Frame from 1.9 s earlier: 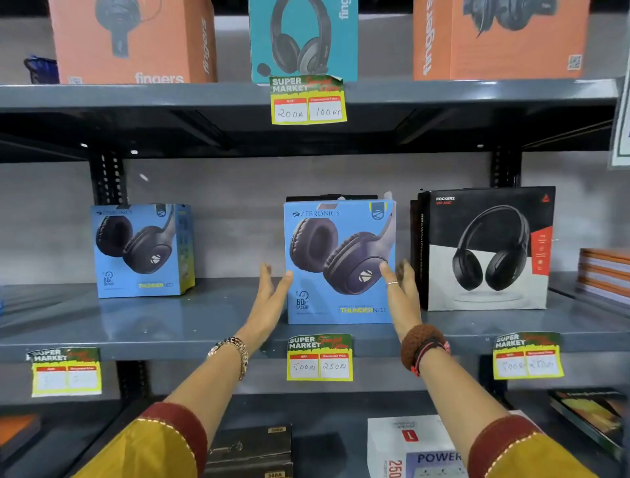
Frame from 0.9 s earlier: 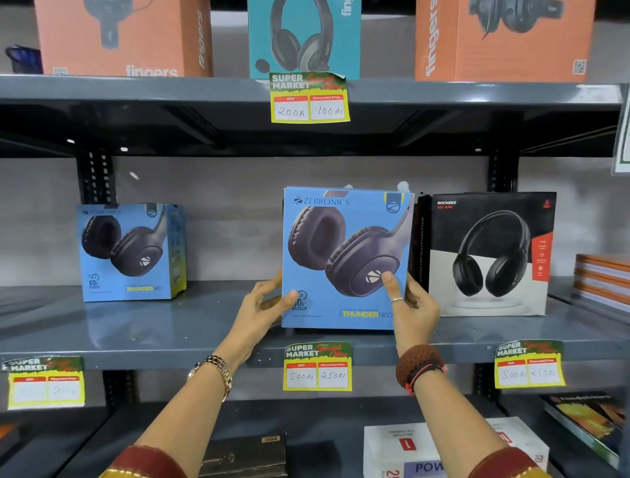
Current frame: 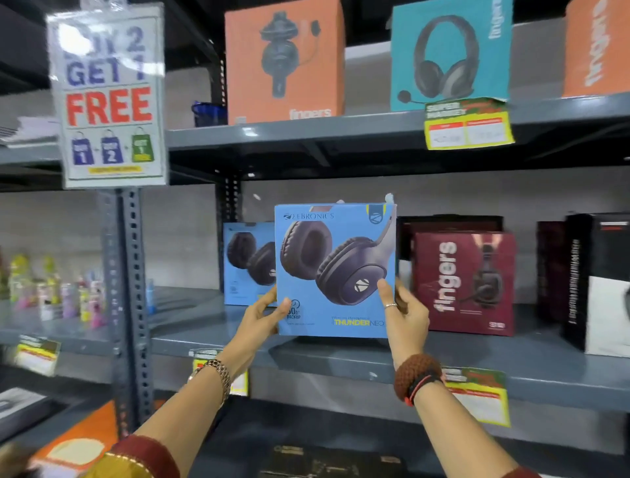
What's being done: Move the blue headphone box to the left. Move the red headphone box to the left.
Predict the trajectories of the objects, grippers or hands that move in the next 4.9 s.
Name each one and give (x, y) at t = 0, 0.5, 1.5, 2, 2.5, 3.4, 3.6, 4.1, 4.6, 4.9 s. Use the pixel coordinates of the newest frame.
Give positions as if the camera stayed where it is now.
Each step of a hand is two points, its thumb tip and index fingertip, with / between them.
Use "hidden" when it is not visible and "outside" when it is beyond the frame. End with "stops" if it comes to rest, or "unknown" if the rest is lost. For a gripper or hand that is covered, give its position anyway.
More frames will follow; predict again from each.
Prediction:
blue Zebronics headphone box: (335, 270) (239, 278) (229, 276) stops
dark red Fingers headphone box: (463, 283) (463, 283) (463, 283) (463, 283) (457, 281) (471, 252) (440, 261) (339, 283) (334, 284) (334, 284)
left hand: (285, 300)/(286, 284) (198, 302)/(208, 296) (223, 316)/(225, 295) (381, 300)/(379, 287) (427, 299)/(427, 295) (429, 290)/(419, 265) (402, 301)/(391, 274) (314, 319)/(298, 294) (330, 329)/(306, 295) (406, 330)/(391, 292)
right hand: (373, 283)/(381, 277) (274, 290)/(284, 281) (334, 301)/(341, 288) (529, 306)/(533, 293) (499, 306)/(506, 290) (526, 287)/(540, 265) (490, 299)/(497, 272) (379, 327)/(384, 293) (416, 327)/(424, 291) (553, 338)/(556, 305)

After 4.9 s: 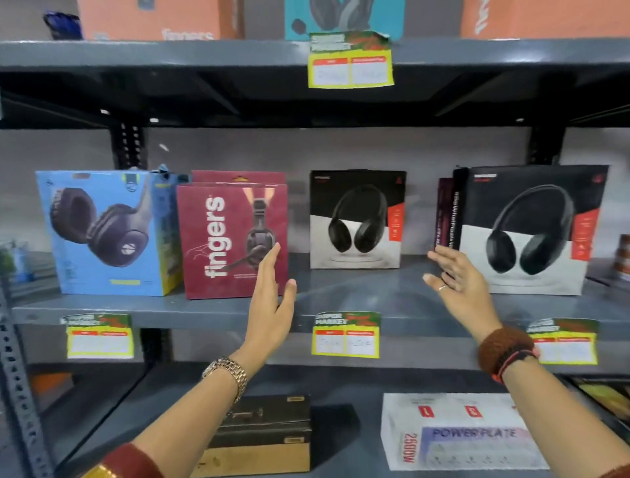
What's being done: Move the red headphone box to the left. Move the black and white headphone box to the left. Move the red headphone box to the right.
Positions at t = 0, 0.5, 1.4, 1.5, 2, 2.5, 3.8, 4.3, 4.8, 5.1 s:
dark red Fingers headphone box: (233, 239) (233, 239) (233, 239) (233, 239) (233, 239) (233, 239) (233, 239) (237, 241) (266, 235) (370, 239)
black and white Rockerz headphone box: (529, 230) (529, 230) (528, 216) (536, 213) (538, 214) (449, 209) (381, 231) stops
left hand: (291, 280)/(279, 243) (453, 255)/(428, 238) (494, 254)/(459, 237) (498, 255)/(461, 235) (497, 254)/(458, 233) (397, 248)/(389, 233) (236, 274)/(235, 248) (185, 270)/(181, 256) (220, 293)/(200, 251) (323, 307)/(306, 263)
right hand: (422, 279)/(429, 251) (587, 264)/(604, 242) (599, 249)/(593, 239) (610, 248)/(610, 237) (611, 249)/(611, 237) (506, 239)/(507, 228) (401, 254)/(401, 241) (282, 258)/(288, 244) (322, 257)/(321, 239) (441, 270)/(445, 250)

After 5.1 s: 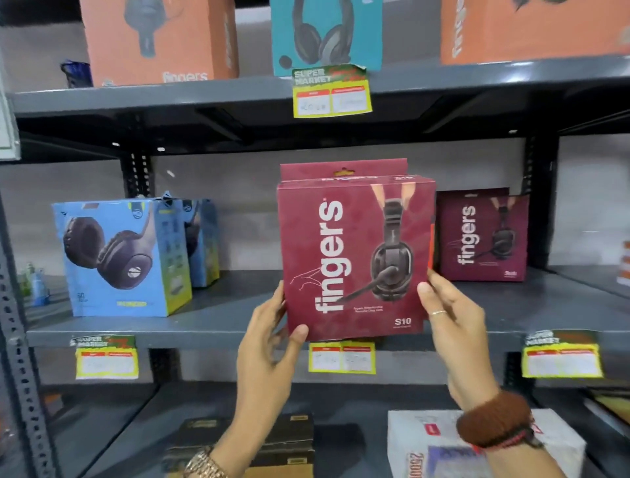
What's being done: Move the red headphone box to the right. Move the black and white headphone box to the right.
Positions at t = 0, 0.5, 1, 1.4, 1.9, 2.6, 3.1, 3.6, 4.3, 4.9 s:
dark red Fingers headphone box: (356, 256) (512, 250) (512, 254) (512, 253) (495, 251) (496, 251) (499, 252) (515, 252) stops
left hand: (311, 325)/(292, 282) (479, 307)/(466, 266) (491, 300)/(475, 266) (495, 280)/(479, 265) (484, 276)/(471, 259) (477, 279)/(465, 266) (474, 285)/(461, 270) (305, 280)/(310, 263) (304, 275)/(306, 264) (301, 275)/(301, 264)
right hand: (425, 285)/(426, 265) (609, 277)/(596, 262) (595, 269)/(586, 260) (597, 265)/(588, 261) (582, 255)/(558, 261) (599, 255)/(564, 269) (610, 259)/(574, 264) (490, 251)/(477, 244) (435, 261)/(421, 266) (433, 262)/(413, 265)

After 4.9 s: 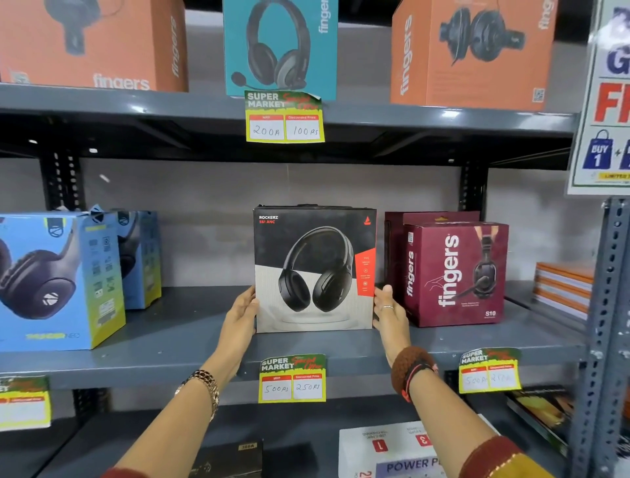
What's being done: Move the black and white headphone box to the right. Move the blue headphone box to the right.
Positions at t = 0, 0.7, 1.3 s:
blue Zebronics headphone box: (49, 281) (49, 281) (98, 274)
left hand: (254, 298)/(255, 286) outside outside
right hand: (384, 285)/(366, 287) (248, 311)/(246, 299) (62, 304)/(97, 296)

